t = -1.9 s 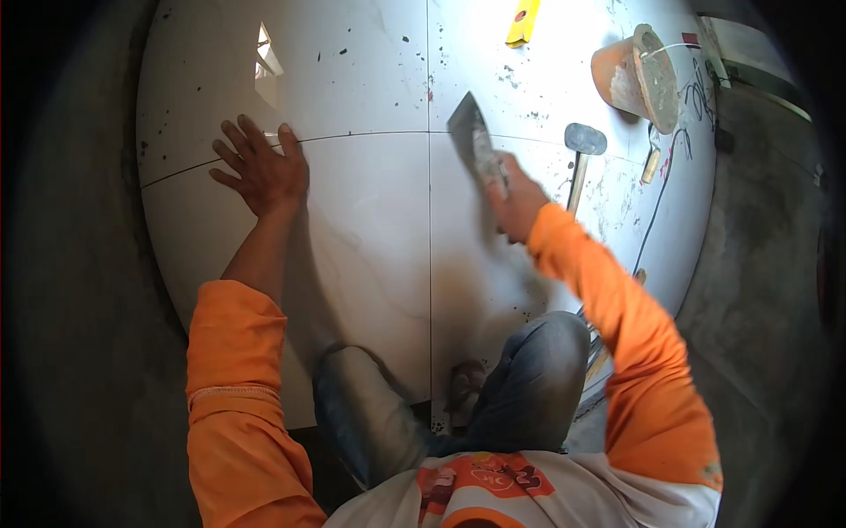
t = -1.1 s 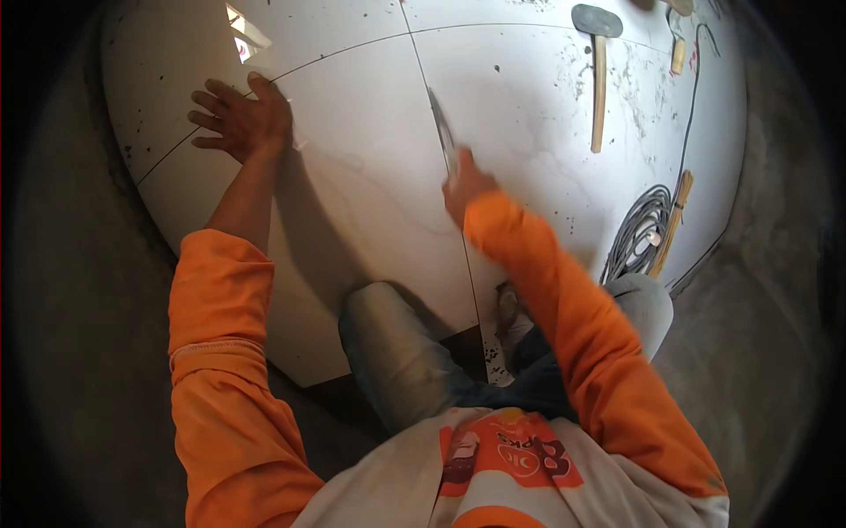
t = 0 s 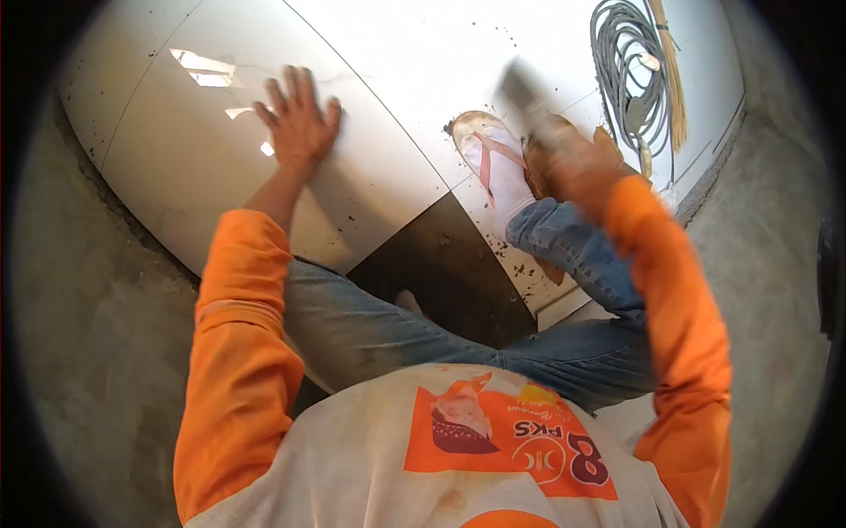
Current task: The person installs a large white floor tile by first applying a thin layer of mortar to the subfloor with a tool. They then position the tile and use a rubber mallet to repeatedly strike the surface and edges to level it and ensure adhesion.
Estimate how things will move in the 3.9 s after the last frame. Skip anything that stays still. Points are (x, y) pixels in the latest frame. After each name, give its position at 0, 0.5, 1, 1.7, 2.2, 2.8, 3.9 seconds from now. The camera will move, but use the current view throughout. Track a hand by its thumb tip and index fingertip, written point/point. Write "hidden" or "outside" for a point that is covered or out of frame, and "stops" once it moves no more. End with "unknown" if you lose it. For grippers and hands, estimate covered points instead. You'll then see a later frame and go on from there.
metal putty knife: (530, 106) (599, 165) (405, 66) (501, 196) (598, 155) (589, 148) (589, 148)
left hand: (341, 96)/(309, 64) (473, 203)/(477, 169) (296, 85)/(263, 66) (401, 133)/(388, 94) (468, 276)/(482, 243) (449, 219)/(448, 183) (385, 64)/(344, 48)
right hand: (554, 165)/(545, 145) (597, 184)/(610, 177) (434, 91)/(444, 81) (529, 240)/(533, 224) (606, 178)/(618, 165) (528, 11)/outside outside

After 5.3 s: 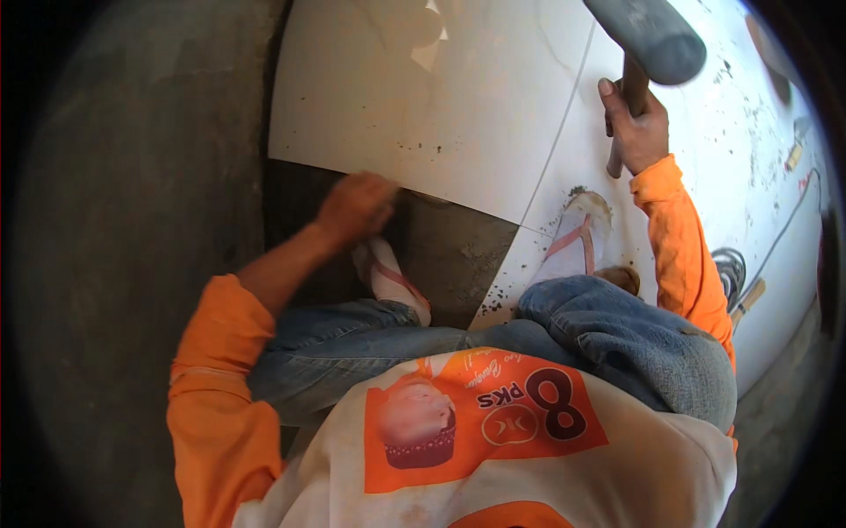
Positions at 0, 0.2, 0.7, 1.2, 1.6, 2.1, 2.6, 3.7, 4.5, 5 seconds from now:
rubber mallet with wooden handle: (638, 69) (636, 66) (704, 114) (671, 248) (661, 238) (647, 127) (641, 109) (325, 278) (352, 289) (357, 293)
left hand: (390, 210)/(401, 187) (298, 191)/(296, 176) (396, 216)/(389, 184) (497, 252)/(529, 230) unknown
right hand: (602, 85)/(607, 94) (598, 75)/(603, 75) (664, 126)/(667, 118) (646, 259)/(664, 273) (646, 257)/(662, 274) (640, 156)/(662, 175) (641, 138)/(657, 155) (335, 285)/(318, 271) (327, 324)/(319, 312) (327, 322)/(324, 311)

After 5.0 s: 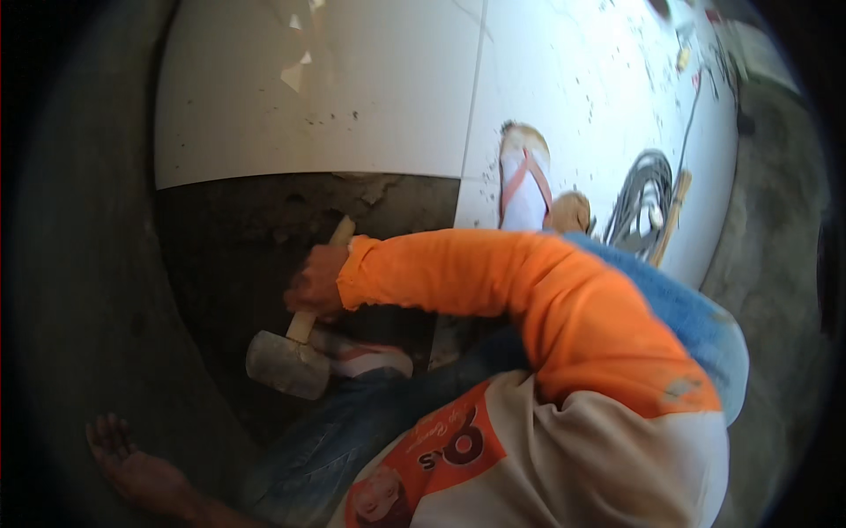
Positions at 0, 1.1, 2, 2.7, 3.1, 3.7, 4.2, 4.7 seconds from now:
rubber mallet with wooden handle: (303, 325) (641, 78) (588, 9) (638, 26) (642, 60) (662, 87) (644, 35) (608, 21)
left hand: (102, 458)/(92, 424) (460, 221)/(464, 178) (482, 189)/(469, 144) (455, 151)/(461, 115) (439, 202)/(455, 164) (458, 214)/(459, 174) (340, 140)/(313, 107) (279, 213)/(246, 184)
right hand: (282, 376)/(273, 363) outside/(589, 17) outside/(570, 11) outside/(632, 4) outside/(641, 16) (647, 41)/(648, 64) (614, 40)/(607, 46) (566, 24)/(575, 55)

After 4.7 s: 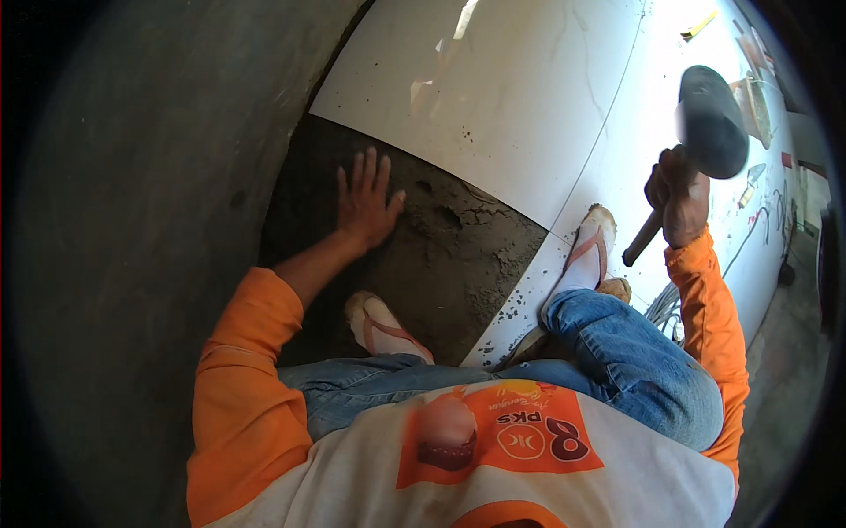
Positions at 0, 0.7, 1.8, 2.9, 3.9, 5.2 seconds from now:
rubber mallet with wooden handle: (693, 156) (682, 153) (464, 257) (562, 47) (589, 38) (698, 119)
left hand: (398, 191)/(383, 154) (440, 235)/(424, 195) (420, 226)/(412, 189) (338, 188)/(379, 204) (215, 336)/(179, 307) (646, 106)/(649, 75)
right hand: (669, 150)/(666, 171) (642, 160)/(633, 173) (458, 259)/(461, 272) (610, 44)/(511, 71) (590, 51)/(579, 58) (692, 128)/(686, 124)

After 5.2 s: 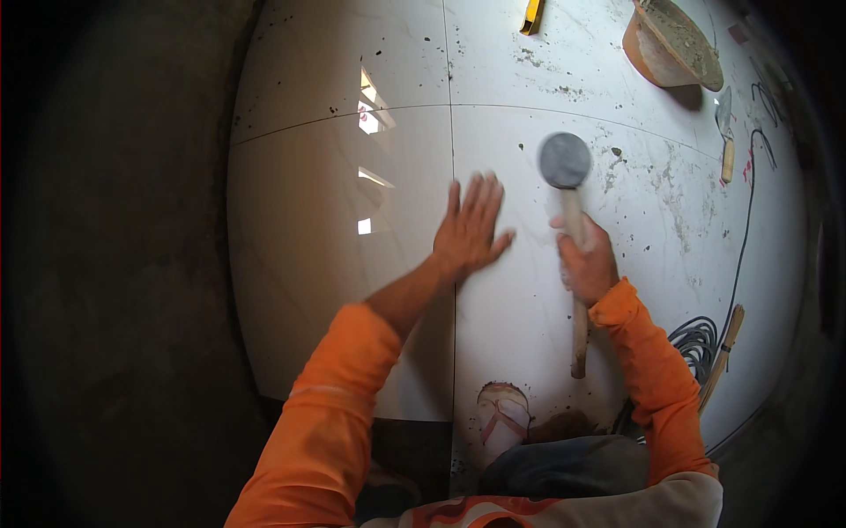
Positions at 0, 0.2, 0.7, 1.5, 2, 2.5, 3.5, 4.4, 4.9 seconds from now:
rubber mallet with wooden handle: (570, 203) (463, 223) (405, 228) (388, 322) (405, 217) (444, 236) (427, 203) (406, 226) (440, 289)
left hand: (507, 224)/(490, 177) (389, 229)/(368, 193) (355, 212)/(335, 183) (360, 212)/(338, 184) stops
right hand: (560, 234)/(555, 227) (497, 261)/(507, 249) (440, 268)/(471, 262) (441, 304)/(468, 285) (442, 270)/(477, 278) (473, 260)/(511, 267) (456, 259)/(494, 261) (442, 285)/(478, 285) (465, 319)/(496, 311)

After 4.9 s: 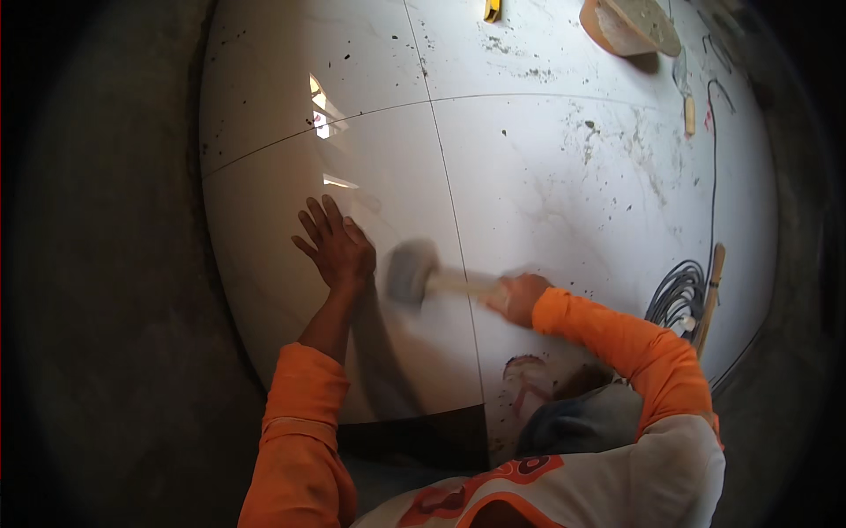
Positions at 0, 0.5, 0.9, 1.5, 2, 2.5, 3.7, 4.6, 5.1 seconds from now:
rubber mallet with wooden handle: (447, 280) (358, 257) (367, 295) (425, 299) (333, 345) (432, 241) (361, 258) (388, 238) (441, 253)
left hand: (347, 222)/(323, 199) (312, 254)/(281, 238) (313, 282)/(281, 269) (304, 332)/(291, 304) (283, 318)/(250, 304) (265, 317)/(238, 319) (279, 346)/(268, 348) (288, 347)/(279, 353) (306, 353)/(293, 355)
right hand: (479, 303)/(502, 290) (383, 284)/(419, 253) (395, 338)/(416, 336) (410, 346)/(430, 353) (332, 383)/(368, 359) (405, 278)/(426, 290) (348, 312)/(358, 318) (380, 295)/(396, 307) (427, 286)/(446, 299)

